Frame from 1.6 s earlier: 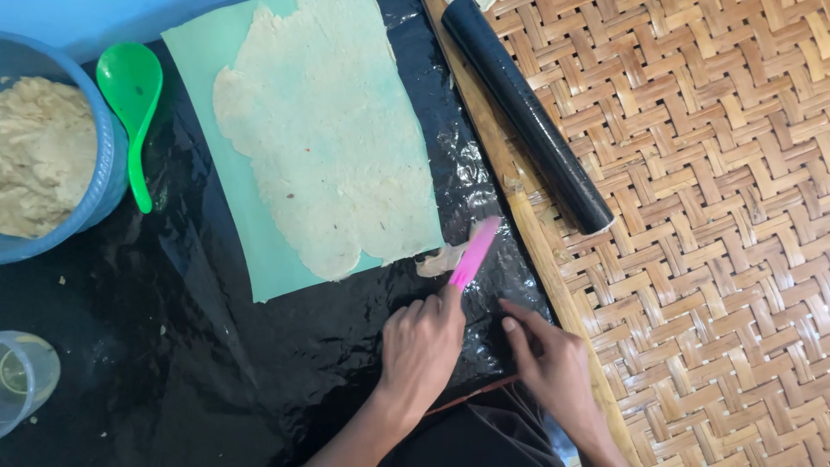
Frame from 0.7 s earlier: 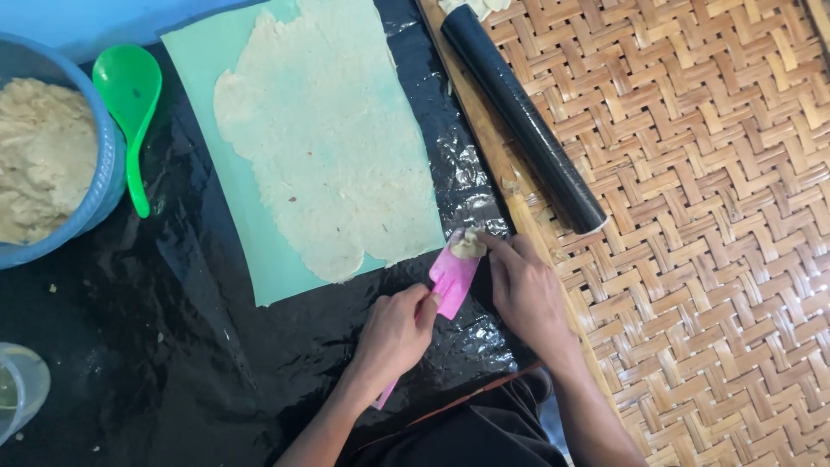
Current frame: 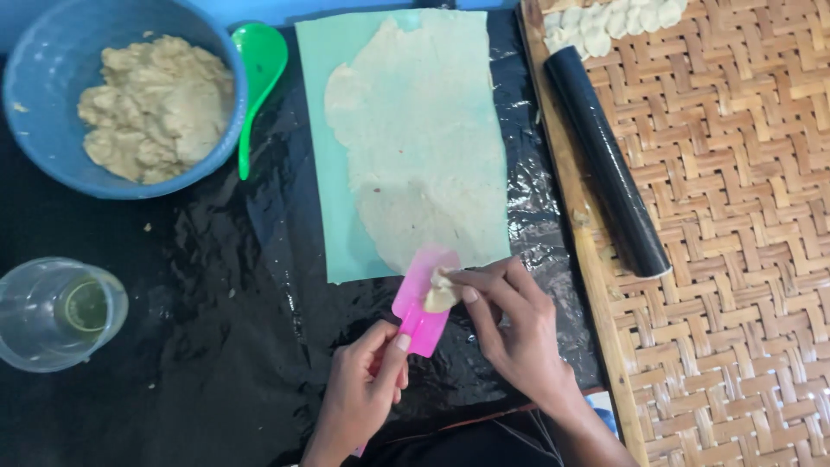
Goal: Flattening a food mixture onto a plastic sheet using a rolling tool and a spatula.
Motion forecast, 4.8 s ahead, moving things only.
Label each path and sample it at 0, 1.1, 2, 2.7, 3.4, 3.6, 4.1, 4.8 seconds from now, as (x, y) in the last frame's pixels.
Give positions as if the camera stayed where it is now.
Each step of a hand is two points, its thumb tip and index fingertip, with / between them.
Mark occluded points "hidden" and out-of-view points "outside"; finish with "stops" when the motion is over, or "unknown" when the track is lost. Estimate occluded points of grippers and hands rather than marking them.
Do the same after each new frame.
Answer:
pink spatula: (402, 345) (300, 298) (268, 270) (255, 269) stops
black rolling pin: (607, 162) (607, 162) (618, 163) (424, 300) (422, 278) (420, 248) (421, 266) (439, 312)
trimmed scrap of dough: (441, 291) (411, 303) (411, 303) (411, 303) (411, 303) (411, 303) (411, 303) hidden
left hand: (407, 338)/(411, 354) (312, 312)/(292, 270) (286, 286)/(248, 255) (395, 325)/(386, 277) (408, 275)/(359, 227) (395, 217)/(348, 174) (396, 295)/(381, 255) (404, 369)/(396, 327)
right hand: (467, 288)/(463, 270) (467, 284)/(466, 275) (621, 220)/(669, 181) (493, 317)/(490, 265) (461, 259)/(471, 195) (464, 196)/(483, 142) (474, 205)/(493, 157) (510, 315)/(517, 265)

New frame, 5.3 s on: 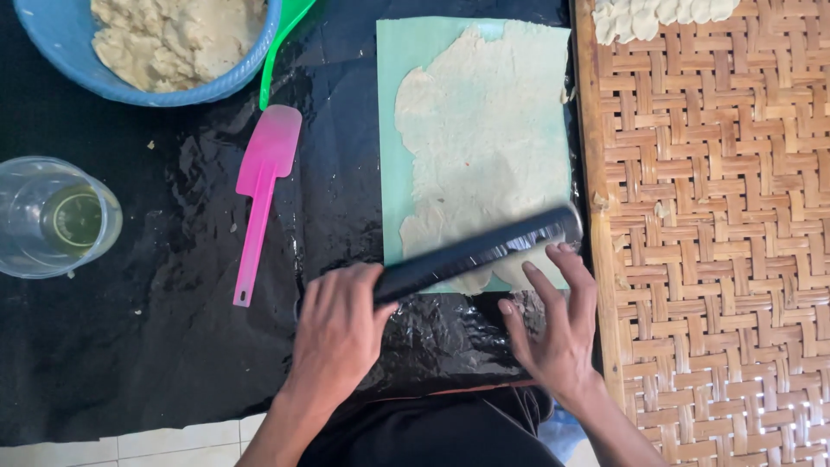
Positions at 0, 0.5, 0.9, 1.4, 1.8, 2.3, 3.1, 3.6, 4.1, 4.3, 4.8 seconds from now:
pink spatula: (263, 197) (263, 197) (263, 197) (263, 197) (263, 197) (263, 197) (263, 197) (245, 195) (190, 193) (97, 113) (53, 61)
black rolling pin: (447, 263) (361, 193) (360, 194) (428, 260) (424, 232) (429, 286) (423, 213) (402, 183) (406, 161) (405, 159) (397, 166)
left hand: (393, 306)/(375, 265) (349, 291)/(309, 266) (348, 290)/(311, 264) (385, 293)/(388, 252) (402, 226)/(362, 168) (393, 318)/(376, 285) (399, 198)/(356, 147) (278, 229)/(236, 211) (201, 226)/(163, 201) (105, 107)/(88, 127) (134, 49)/(52, 58)
right hand: (502, 299)/(524, 261) (426, 283)/(434, 266) (456, 246)/(453, 235) (462, 257)/(472, 213) (452, 203)/(461, 149) (467, 329)/(484, 274) (450, 193)/(460, 135) (402, 211)/(409, 157) (423, 136)/(428, 99) (410, 123)/(417, 87) (316, 136)/(315, 82)

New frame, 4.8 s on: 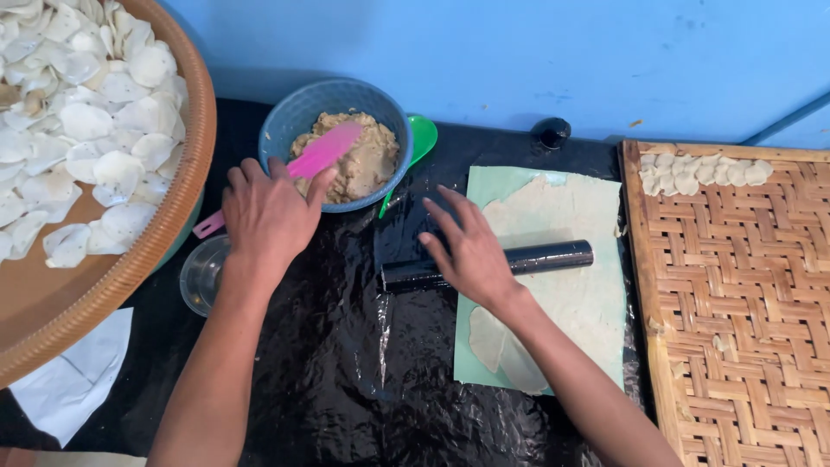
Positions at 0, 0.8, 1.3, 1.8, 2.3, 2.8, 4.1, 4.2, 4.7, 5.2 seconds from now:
pink spatula: (279, 179) (280, 185) (283, 185) (300, 200) (314, 237) (379, 362) (426, 337) (419, 347) (428, 377) (436, 379)
black rolling pin: (488, 265) (488, 265) (488, 265) (488, 265) (488, 265) (482, 268) (585, 241) (586, 254) (554, 348) (566, 381)
dollop of dough: hidden hidden hidden (376, 179) (364, 177) (446, 319) (481, 303) (480, 301) (478, 306) (481, 308)
left hand: (326, 175)/(276, 178) (299, 182)/(290, 195) (322, 169)/(294, 182) (331, 185)/(299, 210) (320, 206)/(299, 254) (390, 344)/(369, 392) (428, 360)/(426, 312) (423, 363)/(419, 325) (433, 384)/(427, 346) (440, 393)/(439, 347)
right hand: (425, 237)/(430, 201) (369, 246)/(370, 191) (375, 256)/(367, 195) (373, 256)/(366, 196) (456, 275)/(452, 238) (524, 287)/(512, 250) (612, 312)/(641, 277) (602, 323)/(632, 277) (571, 409)/(592, 352) (591, 449)/(607, 382)

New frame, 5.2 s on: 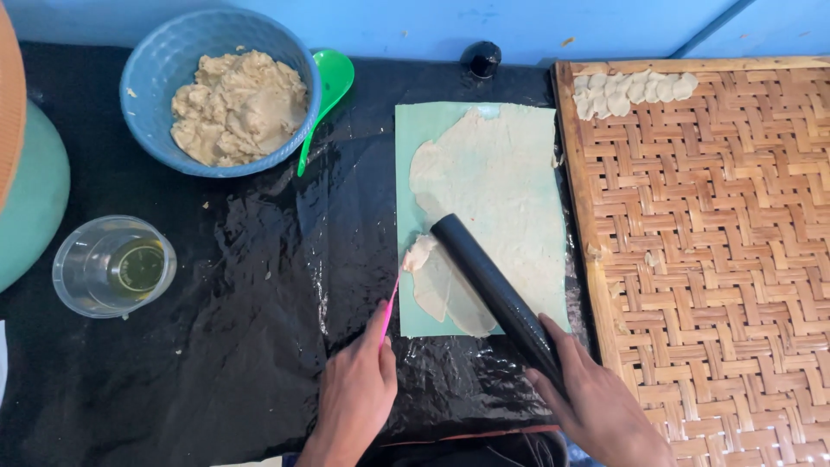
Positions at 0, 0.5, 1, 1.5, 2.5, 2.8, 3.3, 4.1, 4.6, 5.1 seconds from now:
pink spatula: (384, 332) (378, 313) (348, 283) (228, 153) (236, 128) stops
black rolling pin: (507, 313) (524, 299) (560, 284) (526, 291) (427, 260) (426, 253) (416, 217) (426, 266) (435, 298) (432, 246)
green plastic sheet with flattened dough: (480, 218) (480, 218) (480, 218) (480, 218) (480, 218) (480, 218) (480, 218) (480, 218) (480, 218) (486, 199)
left hand: (387, 344)/(382, 299) (397, 325)/(384, 280) (368, 301)/(360, 254) (251, 163)/(201, 102) (396, 285)/(386, 247) (411, 268)/(376, 221) (394, 180)/(375, 159) (408, 285)/(395, 235) (401, 341)/(401, 303) (390, 271)/(389, 231)
right hand: (533, 371)/(545, 309) (540, 359)/(562, 306) (576, 355)/(598, 303) (541, 361)/(565, 302) (464, 271)/(464, 222) (454, 260)/(466, 203) (468, 133)/(496, 106) (466, 247)/(481, 201) (458, 358)/(489, 279) (451, 331)/(470, 237)

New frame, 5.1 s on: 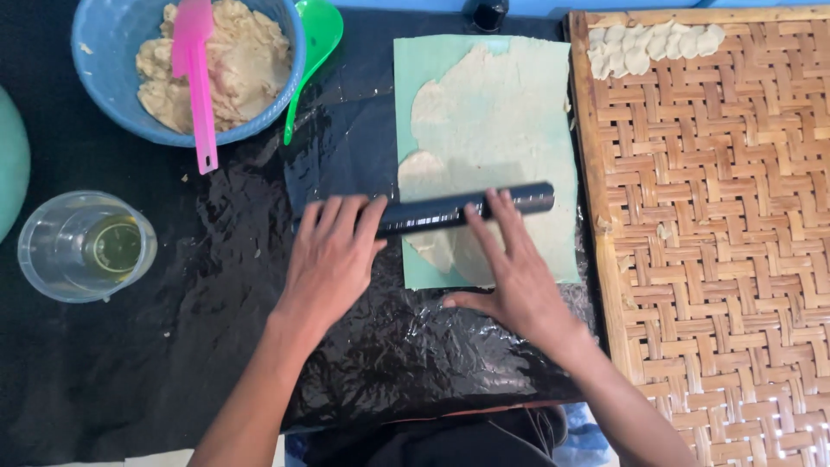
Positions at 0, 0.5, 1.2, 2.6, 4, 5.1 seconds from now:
black rolling pin: (427, 214) (442, 194) (444, 228) (448, 234) (440, 223) (460, 251)
green plastic sheet with flattened dough: (486, 161) (484, 158) (482, 170) (483, 153) (476, 146) (477, 148)
left hand: (381, 242)/(379, 198) (407, 226)/(396, 172) (389, 257)/(390, 209) (390, 261)/(393, 217) (375, 245)/(379, 208) (374, 302)/(379, 249)
right hand: (447, 304)/(468, 204) (466, 174)/(482, 126) (446, 311)/(448, 221) (490, 230)/(495, 196) (443, 281)/(465, 193) (489, 274)/(504, 225)

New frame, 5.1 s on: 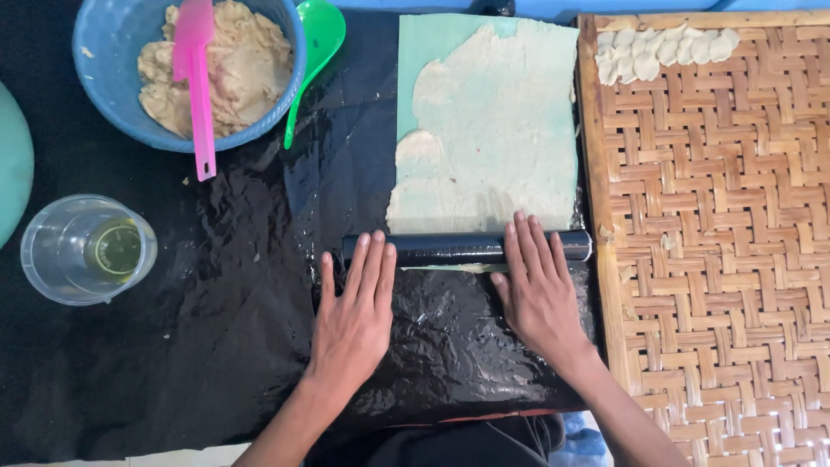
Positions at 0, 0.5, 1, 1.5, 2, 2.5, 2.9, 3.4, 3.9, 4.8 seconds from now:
black rolling pin: (467, 249) (469, 263) (470, 222) (475, 258) (473, 296) (465, 279) (473, 246) (461, 281) (462, 315) (462, 338)
thin sliver of dough: hidden hidden hidden hidden hidden hidden hidden hidden (472, 301) (456, 324)
left hand: (380, 297)/(385, 245) (388, 290)/(393, 255) (417, 225)/(394, 171) (401, 299)/(398, 248) (406, 340)/(393, 295) (415, 296)/(407, 252) (429, 260)/(403, 202) (409, 333)/(402, 274) (412, 346)/(392, 301) (404, 357)/(390, 344)
right hand: (496, 272)/(513, 223) (499, 285)/(522, 250) (511, 191)/(526, 147) (513, 269)/(534, 221) (515, 340)/(526, 300) (557, 270)/(564, 251) (527, 226)/(539, 179) (518, 301)/(537, 256) (523, 358)/(530, 330) (459, 318)/(462, 306)

